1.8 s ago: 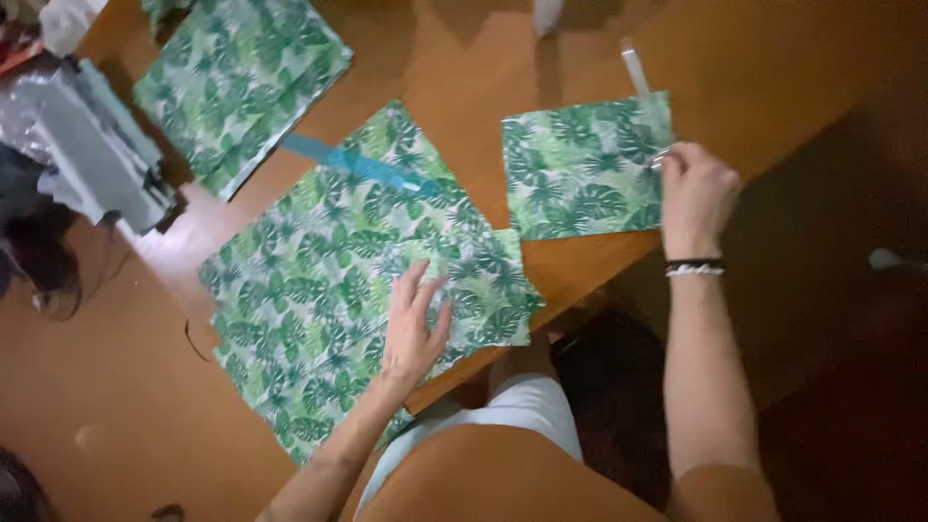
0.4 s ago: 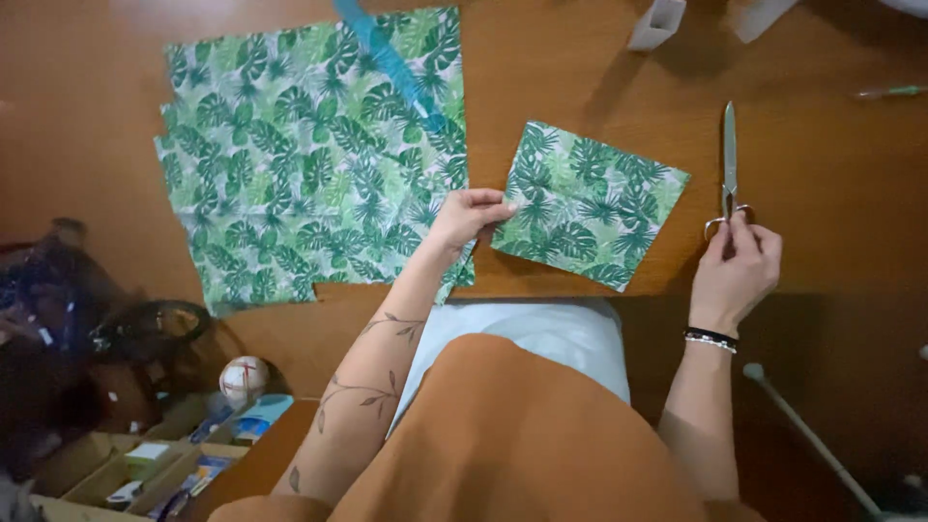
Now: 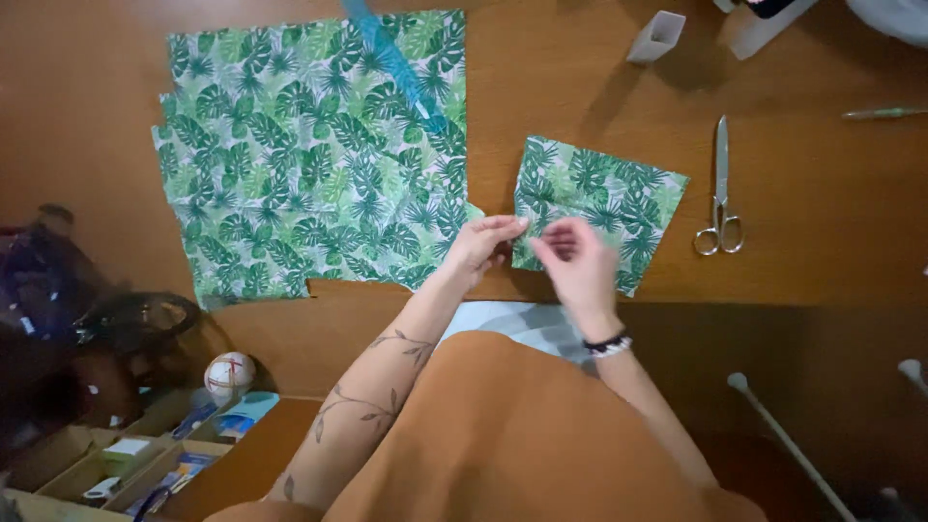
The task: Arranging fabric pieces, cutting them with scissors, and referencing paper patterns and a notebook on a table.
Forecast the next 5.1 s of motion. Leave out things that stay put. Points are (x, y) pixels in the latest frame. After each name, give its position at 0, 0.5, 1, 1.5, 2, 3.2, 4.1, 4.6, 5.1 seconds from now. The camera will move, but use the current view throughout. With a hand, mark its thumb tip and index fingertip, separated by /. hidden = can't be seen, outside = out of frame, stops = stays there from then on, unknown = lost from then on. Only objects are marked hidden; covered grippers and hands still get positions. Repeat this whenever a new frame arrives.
green leaf-print fabric square: (597, 212) (601, 211) (589, 210) (589, 207) (600, 208) (633, 217) (688, 196) stops
left hand: (527, 226)/(522, 222) (527, 232)/(525, 227) (527, 183)/(519, 181) (521, 186)/(513, 179) (519, 194)/(509, 179) (513, 192)/(511, 182) (378, 199)/(340, 173) stops
right hand: (530, 239)/(546, 229) (523, 240)/(537, 235) (699, 42)/(686, 28) (692, 99)/(696, 90) (640, 212)/(692, 185) (709, 220)/(723, 214) (464, 211)/(459, 196) (447, 194)/(444, 188) (429, 191)/(429, 181)

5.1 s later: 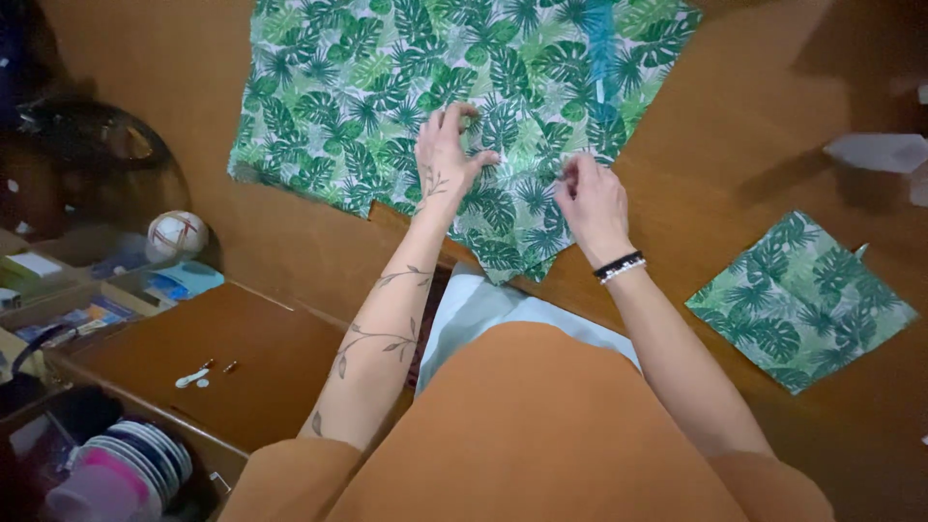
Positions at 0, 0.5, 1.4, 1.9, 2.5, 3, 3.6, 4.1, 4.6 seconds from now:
green leaf-print fabric square: (508, 196) (523, 199) (675, 168) (646, 162) (628, 151) (627, 153) (623, 151) (615, 149) (621, 144)
left hand: (498, 160)/(476, 116) (539, 126)/(527, 135) (647, 153)/(640, 160) (556, 113)/(548, 124) (559, 202)/(543, 204) (560, 211)/(550, 209) (556, 213)/(550, 216) (543, 202)/(539, 208) (555, 203)/(544, 204)
right hand: (562, 183)/(569, 174) (568, 182)/(566, 177) (645, 183)/(649, 180) (912, 199)/(927, 187) (888, 186)/(927, 166) (888, 179)/(899, 160) (652, 218)/(653, 204) (688, 227)/(688, 218) (564, 212)/(575, 208)

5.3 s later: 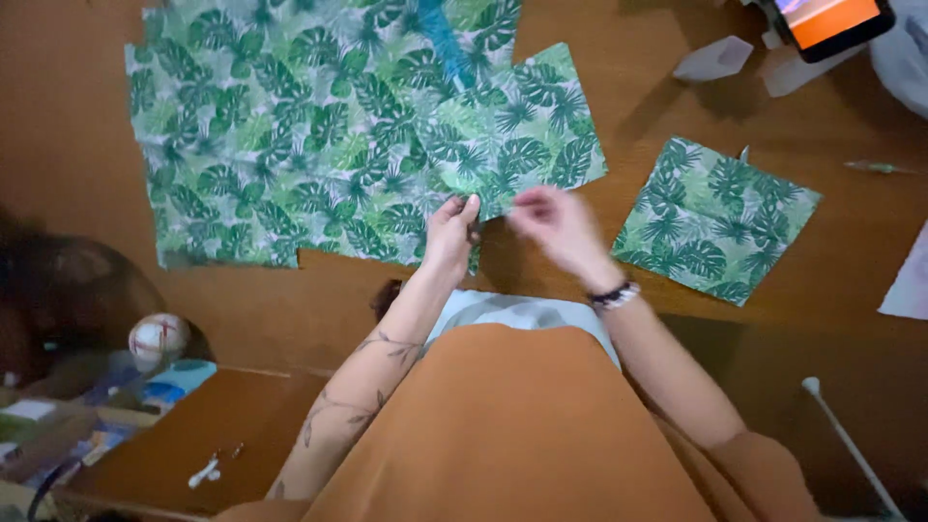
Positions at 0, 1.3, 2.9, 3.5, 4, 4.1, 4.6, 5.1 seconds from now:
green leaf-print fabric square: (715, 219) (715, 219) (715, 219) (715, 219) (695, 235) (693, 232) (850, 362) outside
green leaf-print fabric square: (513, 133) (521, 159) stops
thin orange and white pen: hidden (779, 445) (702, 337) (788, 220) (846, 246) stops
left hand: (476, 198)/(473, 208) (504, 273)/(472, 274) (613, 289)/(667, 277) (488, 270)/(488, 235) (529, 257)/(530, 245) (568, 252)/(569, 238) (788, 331)/(768, 308) outside
right hand: (508, 217)/(515, 203) (749, 346)/(754, 349) (705, 340)/(694, 332) (767, 277)/(773, 257) (710, 260)/(758, 275) (719, 259)/(752, 268) outside outside

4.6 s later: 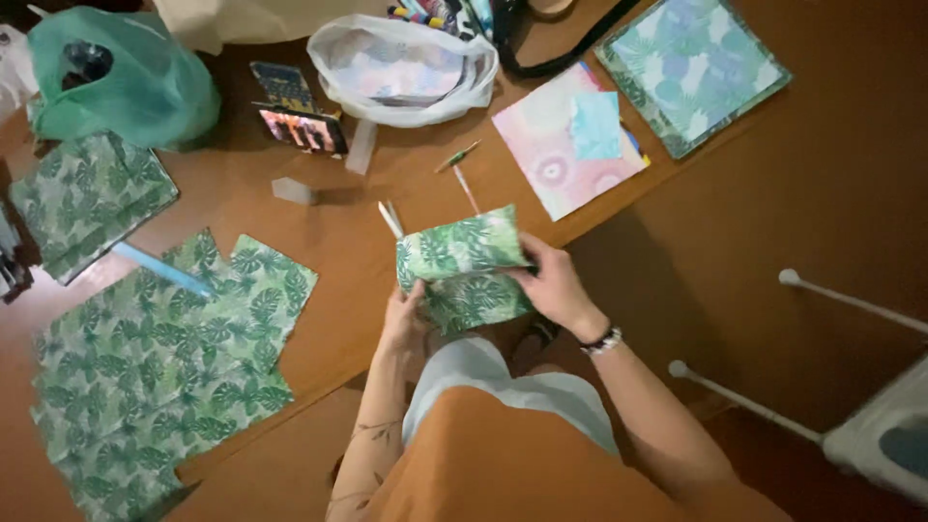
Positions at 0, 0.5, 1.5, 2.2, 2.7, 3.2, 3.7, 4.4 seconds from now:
green leaf-print fabric square: (464, 268) (647, 113) (693, 79) (692, 57) stops
pink patterned fabric square: (566, 142) (566, 142) (566, 142) (566, 142) (565, 144) (566, 146) (564, 155) (592, 133)
small light blue fabric piece: (596, 126) (596, 126) (596, 126) (596, 126) (594, 129) (597, 124) (593, 134) (633, 103)
left hand: (427, 278)/(426, 273) (601, 94)/(590, 94) (657, 31)/(653, 26) (549, 134)/(530, 136) (545, 177)/(532, 179) (539, 181)/(526, 177) (538, 179)/(528, 185) (558, 152)/(549, 157)
right hand: (497, 269)/(498, 245) (697, 144)/(710, 135) (738, 114)/(744, 120) (647, 138)/(645, 125) (620, 146)/(624, 133) (628, 134)/(634, 126) (620, 149)/(627, 133) (666, 104)/(667, 91)

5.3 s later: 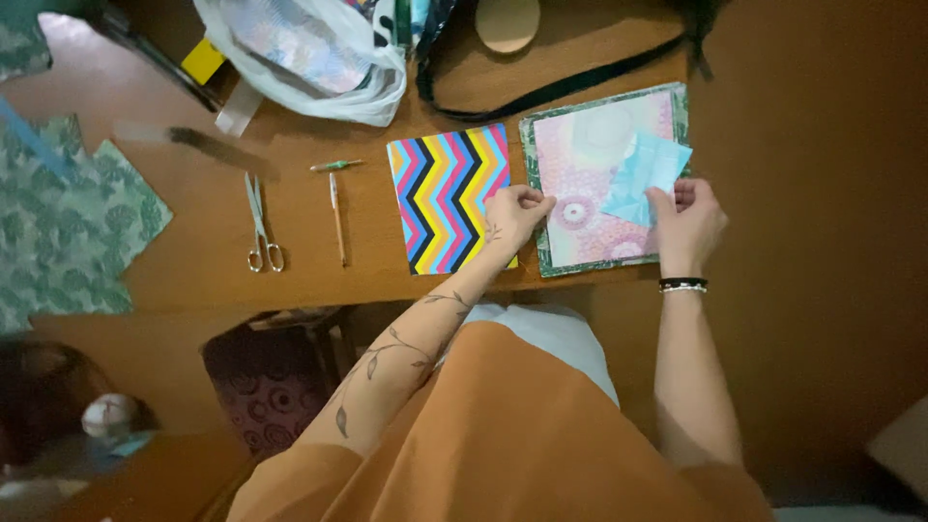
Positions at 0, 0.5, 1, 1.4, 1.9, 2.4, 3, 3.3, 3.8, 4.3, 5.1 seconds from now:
green leaf-print fabric square: (104, 210) (104, 210) (104, 210) (142, 206) (172, 254) (539, 211) (614, 190) (610, 181) stops
pink patterned fabric square: (605, 178) (630, 187) (630, 187) (630, 187) (630, 187) (630, 187) hidden hidden hidden hidden hidden
small light blue fabric piece: (647, 178) (648, 167) (458, 189) (461, 196) (461, 196) (461, 196) (461, 196) (461, 196) (461, 196) (461, 191) (473, 192)
left hand: (552, 198)/(544, 206) (493, 211)/(488, 201) (116, 249)/(116, 256) (113, 227)/(92, 242) (151, 277)/(154, 259) (514, 170)/(515, 151) (595, 131)/(588, 107) (589, 133)/(584, 85) (405, 227)/(385, 207) (404, 220)/(393, 204) (408, 216)/(398, 205)
right hand: (652, 190)/(673, 188) (658, 183)/(669, 177) (440, 201)/(447, 177) (308, 211)/(307, 192) (274, 246)/(293, 170) (579, 249)/(596, 243) (632, 247)/(649, 247) (630, 243)/(672, 246) (485, 217)/(505, 190) (488, 205)/(494, 197) (496, 208)/(504, 198)

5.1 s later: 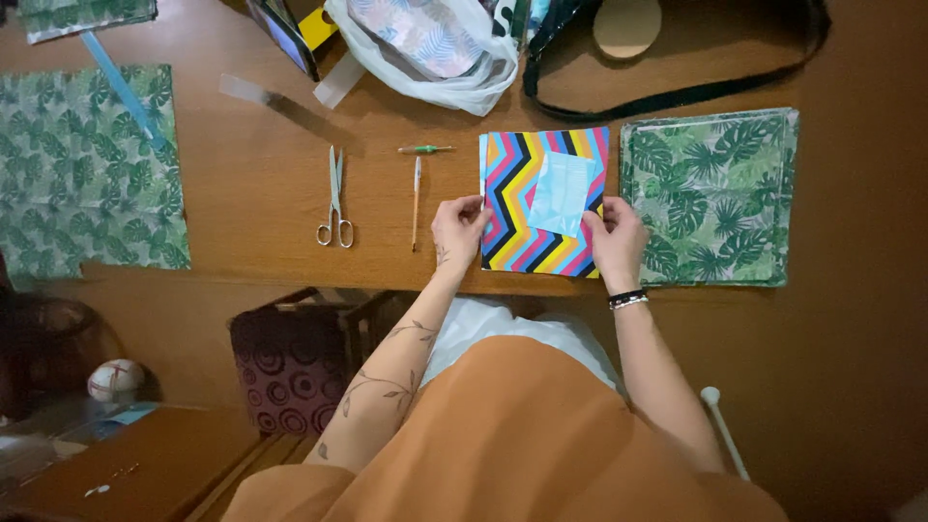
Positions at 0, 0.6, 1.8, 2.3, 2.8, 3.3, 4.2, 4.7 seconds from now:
small light blue fabric piece: (563, 194) (559, 192) (718, 198) (726, 192) (714, 179) (560, 197) (533, 199) (561, 188)
multicolored zigzag fabric square: (545, 202) (542, 201) (706, 201) (711, 197) (704, 201) stops
turquoise leaf-print fabric square: (483, 162) (483, 162) (483, 162) (483, 162) (483, 162) (555, 199) (542, 202) (547, 205)
left hand: (492, 211)/(482, 199) (483, 208)/(477, 193) (645, 203)/(633, 203) (650, 201)/(622, 200) (501, 220)/(470, 192) (513, 221)/(514, 212) (499, 215)/(486, 215) (496, 219)/(489, 212)
right hand: (585, 213)/(595, 205) (581, 213)/(591, 204) (748, 217)/(768, 210) (755, 207)/(783, 195) (704, 200)/(723, 197) (551, 210)/(561, 204) (533, 213)/(550, 204) (577, 206)/(601, 192)

